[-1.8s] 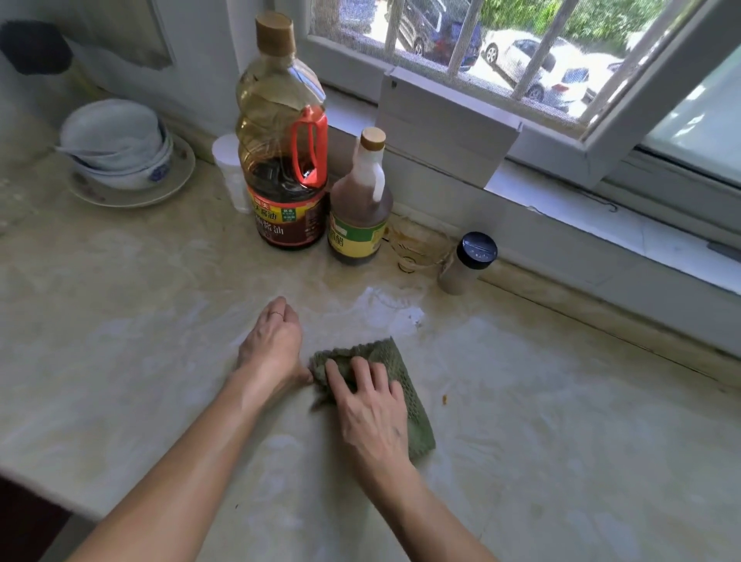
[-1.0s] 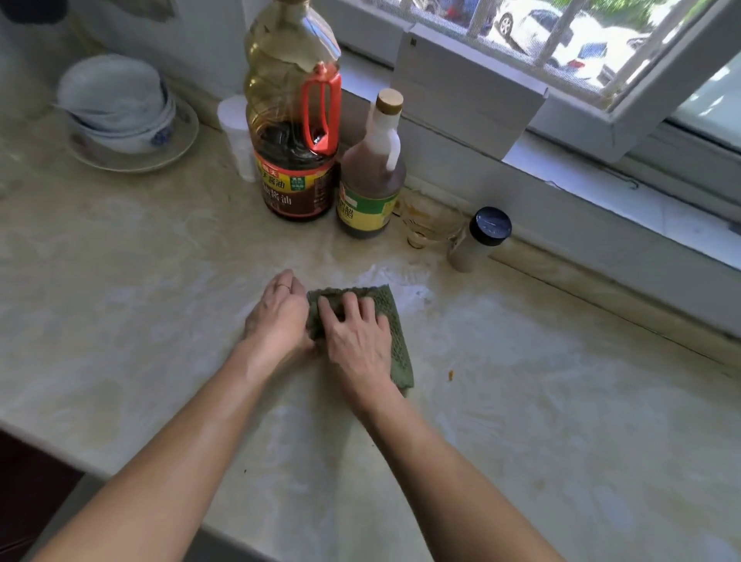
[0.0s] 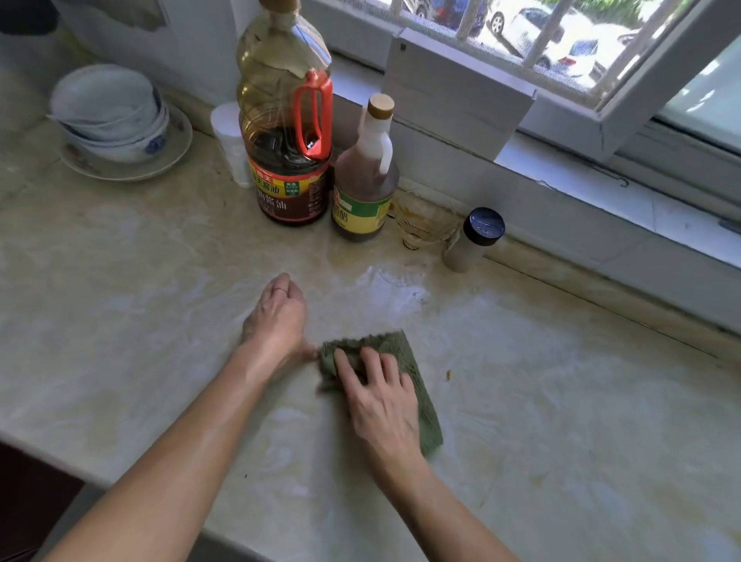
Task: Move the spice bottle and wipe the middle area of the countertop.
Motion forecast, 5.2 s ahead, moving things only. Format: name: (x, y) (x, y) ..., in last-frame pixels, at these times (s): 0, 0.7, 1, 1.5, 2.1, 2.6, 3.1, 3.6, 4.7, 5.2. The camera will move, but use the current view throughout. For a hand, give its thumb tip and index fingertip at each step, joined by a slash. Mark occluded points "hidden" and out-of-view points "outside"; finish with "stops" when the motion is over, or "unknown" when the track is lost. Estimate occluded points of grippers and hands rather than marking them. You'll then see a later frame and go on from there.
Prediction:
green cloth: (387, 382) (535, 408) (514, 421) (596, 489) (574, 413) (623, 402) (699, 392) (714, 483) outside outside
left hand: (322, 352)/(288, 275) (417, 406)/(411, 324) (450, 419)/(450, 339) (540, 456)/(547, 381) (543, 407)/(539, 343) (592, 425)/(592, 358) (605, 457)/(596, 364) (655, 507)/(641, 404) (661, 537)/(645, 441) outside/(676, 514)
right hand: (358, 394)/(345, 357) (503, 407)/(514, 363) (480, 426)/(484, 372) (565, 485)/(565, 435) (537, 408)/(537, 369) (604, 385)/(603, 362) (681, 370)/(705, 356) (697, 471)/(684, 431) outside/(729, 555) outside

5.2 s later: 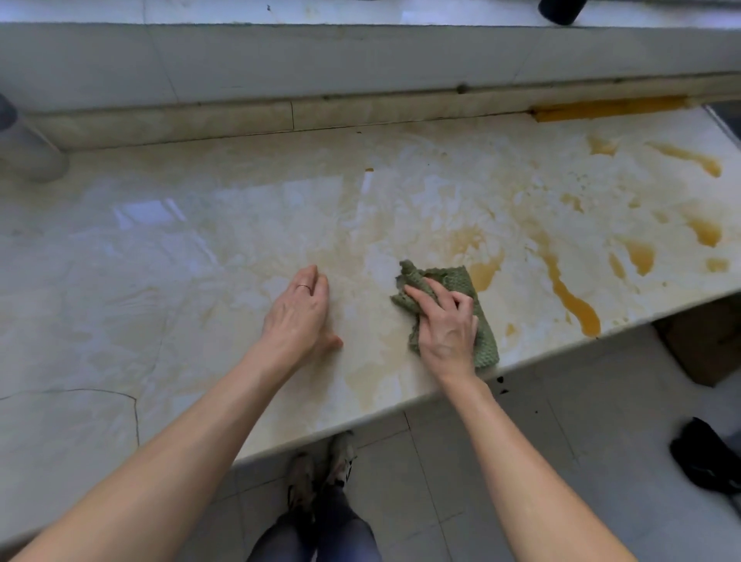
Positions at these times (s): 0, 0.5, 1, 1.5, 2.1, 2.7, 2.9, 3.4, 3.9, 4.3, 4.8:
green cloth: (447, 314) (426, 345) (473, 332) (520, 329) (534, 314) (498, 325) (507, 295) (491, 275) (483, 264) (476, 271) (469, 259)
left hand: (345, 334)/(321, 262) (344, 348)/(325, 276) (402, 349)/(373, 276) (458, 356)/(411, 288) (454, 359)/(411, 287) (454, 357)/(410, 287) (452, 358)/(409, 287) (452, 352)/(412, 282) (453, 317)/(409, 256) (436, 296)/(391, 235) (433, 276)/(386, 215)
right hand: (427, 316)/(411, 285) (393, 354)/(391, 306) (452, 366)/(448, 325) (509, 359)/(484, 320) (514, 338)/(497, 303) (480, 356)/(459, 327) (484, 306)/(466, 278) (473, 284)/(453, 259) (464, 273)/(447, 245) (453, 283)/(437, 254) (454, 274)/(429, 238)

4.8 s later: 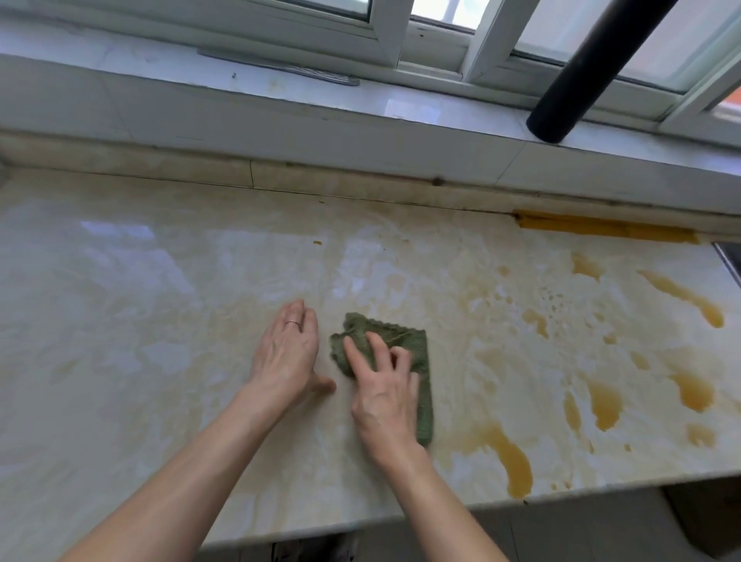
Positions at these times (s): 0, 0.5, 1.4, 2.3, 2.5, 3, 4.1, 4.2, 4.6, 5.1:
green cloth: (388, 369) (370, 331) (394, 281) (376, 236) (349, 217) (357, 216) (446, 230) (434, 236) (466, 235) (460, 243)
left hand: (342, 380)/(310, 298) (338, 362)/(300, 278) (333, 354)/(296, 271) (348, 305)/(313, 226) (346, 305)/(313, 225) (346, 304)/(313, 223) stops
right hand: (367, 382)/(351, 334) (341, 346)/(330, 305) (375, 289)/(365, 253) (355, 238)/(344, 209) (330, 219)/(316, 194) (339, 222)/(327, 199) (429, 232)/(426, 204) (412, 238)/(408, 207) (447, 236)/(448, 209) (447, 241)/(441, 220)

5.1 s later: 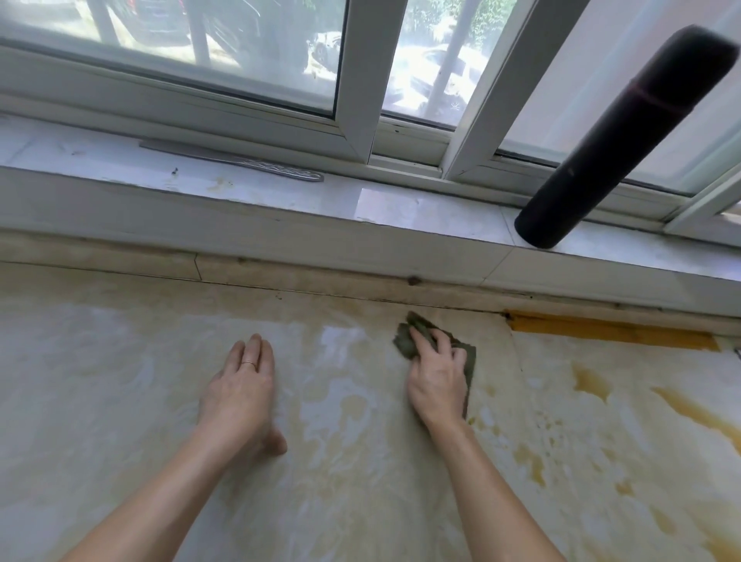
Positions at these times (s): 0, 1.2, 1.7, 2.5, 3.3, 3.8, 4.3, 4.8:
green cloth: (438, 355) (401, 337) (404, 331) (241, 272) (378, 342) (283, 288) (352, 316) (368, 366)
left hand: (292, 437)/(264, 328) (291, 442)/(265, 327) (290, 440)/(264, 326) (285, 410)/(267, 330) (290, 438)/(264, 326) (290, 439)/(264, 327) (288, 441)/(265, 326) (293, 443)/(268, 326)
right hand: (422, 351)/(417, 324) (387, 339)/(383, 303) (385, 331)/(381, 299) (233, 270)/(224, 268) (357, 340)/(349, 314) (277, 290)/(263, 274) (329, 332)/(331, 305) (352, 387)/(347, 353)

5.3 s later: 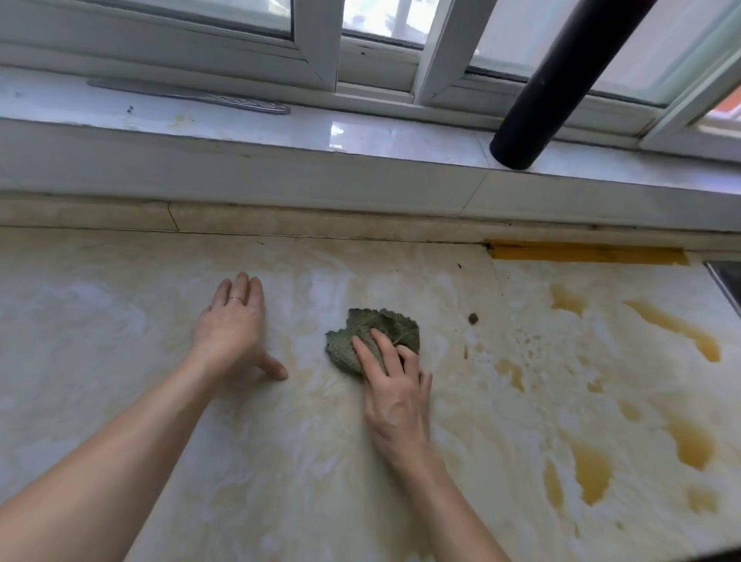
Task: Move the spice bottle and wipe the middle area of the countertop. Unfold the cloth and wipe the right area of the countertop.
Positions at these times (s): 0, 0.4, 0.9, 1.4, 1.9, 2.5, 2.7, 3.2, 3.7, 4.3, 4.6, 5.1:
green cloth: (374, 345) (386, 385) (368, 476) (417, 491) (473, 510) outside (523, 559) (579, 530) outside outside outside (580, 546)
left hand: (290, 377)/(253, 270) (292, 378)/(254, 277) (343, 422)/(345, 342) (346, 449)/(353, 369) (371, 471)/(392, 395) (387, 495)/(403, 421) (388, 498)/(405, 421) (383, 496)/(399, 416) (381, 494)/(399, 415) (536, 554)/(503, 510) (571, 540)/(556, 522) (496, 559)/(459, 489)
right hand: (369, 384)/(356, 341) (384, 422)/(371, 377) (372, 530)/(349, 472) (425, 532)/(399, 478) (462, 543)/(446, 484) outside outside outside/(591, 525) (552, 557)/(558, 527) (585, 552)/(570, 534) (619, 561)/(613, 544) (686, 549)/(700, 541)

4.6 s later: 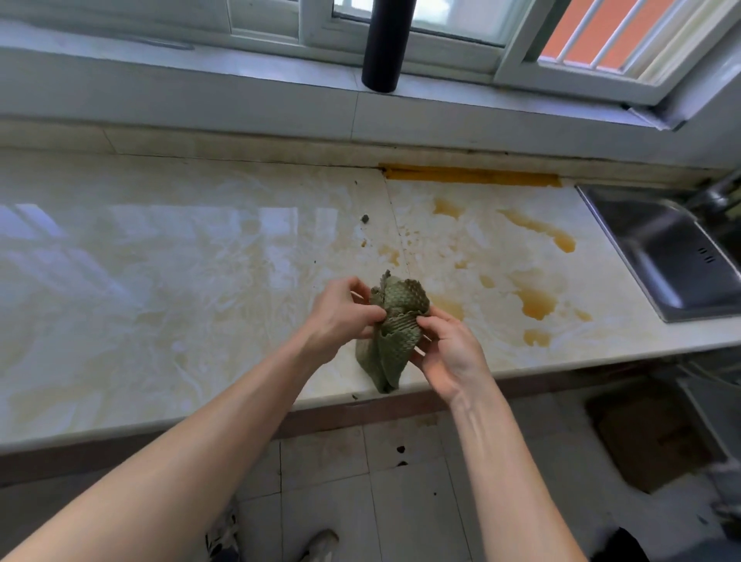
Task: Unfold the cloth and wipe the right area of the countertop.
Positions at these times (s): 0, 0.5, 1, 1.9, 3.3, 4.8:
green cloth: (394, 328) (379, 304) (309, 353) (327, 342) (376, 344) (355, 322)
left hand: (383, 312)/(374, 302) (335, 333)/(319, 304) (262, 330)/(270, 315) (269, 342)/(269, 308) (320, 367)/(290, 284) (321, 364)/(292, 282)
right hand: (414, 321)/(403, 302) (423, 274)/(418, 255) (369, 349)/(355, 332) (304, 374)/(302, 335) (367, 379)/(350, 339) (330, 354)/(329, 325)

